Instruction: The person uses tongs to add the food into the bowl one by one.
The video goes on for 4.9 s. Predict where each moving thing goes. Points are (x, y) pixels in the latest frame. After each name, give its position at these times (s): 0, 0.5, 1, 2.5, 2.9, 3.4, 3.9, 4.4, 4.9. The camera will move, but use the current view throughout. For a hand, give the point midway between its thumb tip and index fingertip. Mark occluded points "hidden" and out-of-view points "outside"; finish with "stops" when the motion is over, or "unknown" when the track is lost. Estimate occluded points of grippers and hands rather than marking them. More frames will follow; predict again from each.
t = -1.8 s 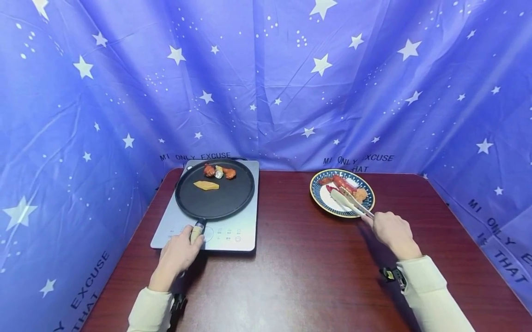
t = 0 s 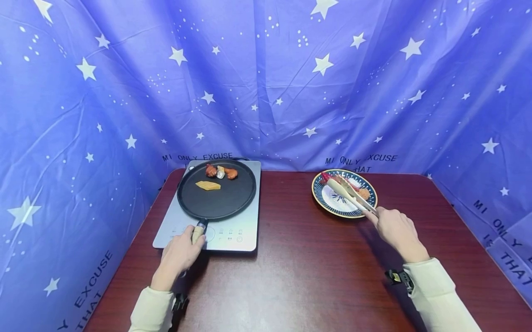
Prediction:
cream-tipped metal tongs: (353, 197) (356, 197) (352, 194) (285, 185) (270, 188) (252, 197) (246, 202) (239, 204) (232, 203)
dark red meat slice: (329, 179) (332, 178) (327, 174) (259, 170) (244, 175) (227, 190) (219, 195) (214, 198) (207, 198)
right hand: (380, 217) (383, 218) (379, 215) (315, 201) (300, 203) (282, 211) (276, 214) (269, 214) (261, 214)

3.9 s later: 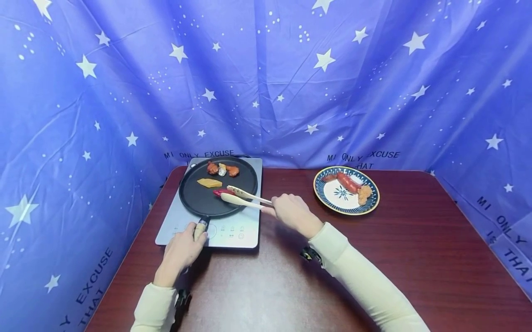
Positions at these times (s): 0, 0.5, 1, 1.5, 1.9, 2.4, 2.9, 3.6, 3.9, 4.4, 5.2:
cream-tipped metal tongs: (247, 199) (240, 201) (233, 201) (226, 200) (224, 199) (222, 194) (223, 192) (220, 191) (219, 192) (235, 182) (307, 179)
dark red meat slice: (220, 193) (215, 196) (208, 196) (202, 195) (201, 194) (198, 191) (200, 186) stops
right hand: (277, 211) (270, 212) (262, 212) (254, 211) (251, 208) (248, 205) (249, 203) (244, 202) (243, 203) (264, 192) (337, 189)

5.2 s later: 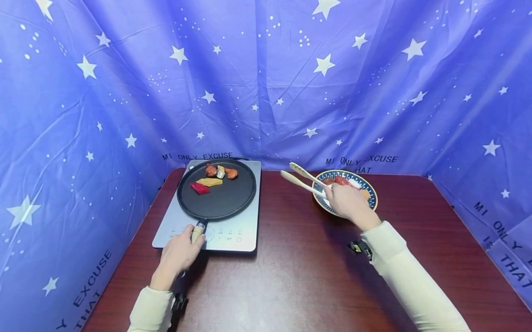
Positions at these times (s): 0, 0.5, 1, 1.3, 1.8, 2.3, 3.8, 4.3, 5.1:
cream-tipped metal tongs: (306, 182) (338, 186) (355, 194) (355, 194) (356, 196) stops
right hand: (336, 192) (367, 199) (387, 209) (387, 210) (385, 211) (377, 216) (382, 221) stops

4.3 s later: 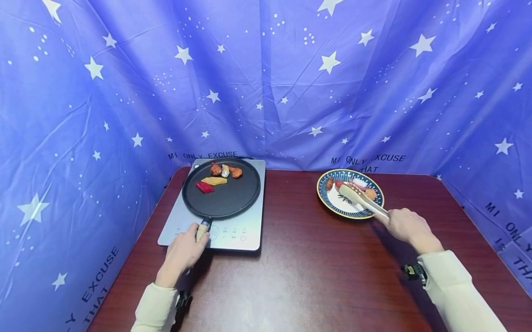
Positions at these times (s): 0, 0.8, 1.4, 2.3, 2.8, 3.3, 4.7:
cream-tipped metal tongs: (364, 201) (363, 198) (356, 192) (316, 184) (290, 184) (265, 192) (244, 203)
red sausage: (347, 188) (345, 185) (335, 177) (295, 172) (269, 172) (244, 182) (226, 197)
right hand: (391, 221) (389, 218) (382, 212) (345, 203) (320, 201) (295, 207) (272, 215)

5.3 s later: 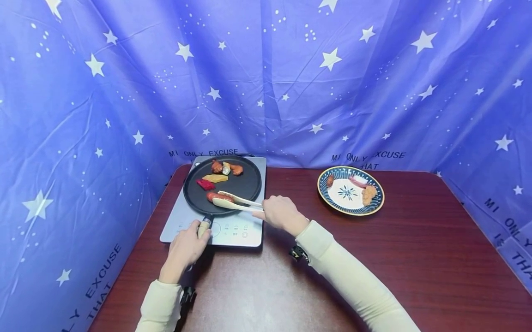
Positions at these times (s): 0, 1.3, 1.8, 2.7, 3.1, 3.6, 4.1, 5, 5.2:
cream-tipped metal tongs: (239, 204) (226, 204) (234, 200) (297, 184) (317, 183) (341, 184) (347, 188) (345, 192) (348, 193)
red sausage: (219, 197) (207, 197) stops
right hand: (267, 215) (253, 216) (264, 213) (323, 203) (341, 203) (362, 202) (369, 208) (364, 204) (368, 209)

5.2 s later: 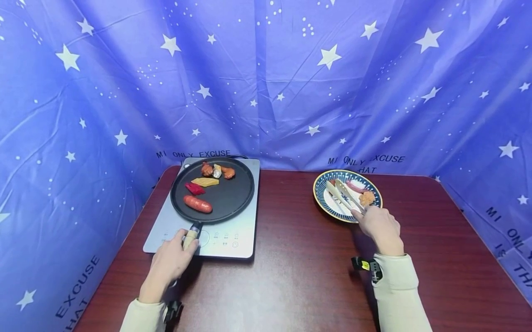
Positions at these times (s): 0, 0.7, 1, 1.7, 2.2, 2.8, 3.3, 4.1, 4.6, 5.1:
cream-tipped metal tongs: (345, 199) (342, 201) (343, 202) (351, 200) (351, 199) (336, 193) (316, 190) (276, 193) (260, 197) (256, 197)
small brown meat piece: (331, 184) (326, 184) (326, 185) (332, 182) (331, 180) (316, 173) (294, 169) (251, 175) (237, 181) (233, 183)
right hand: (367, 216) (363, 218) (366, 219) (376, 223) (377, 222) (366, 215) (346, 212) (304, 213) (288, 215) (282, 211)

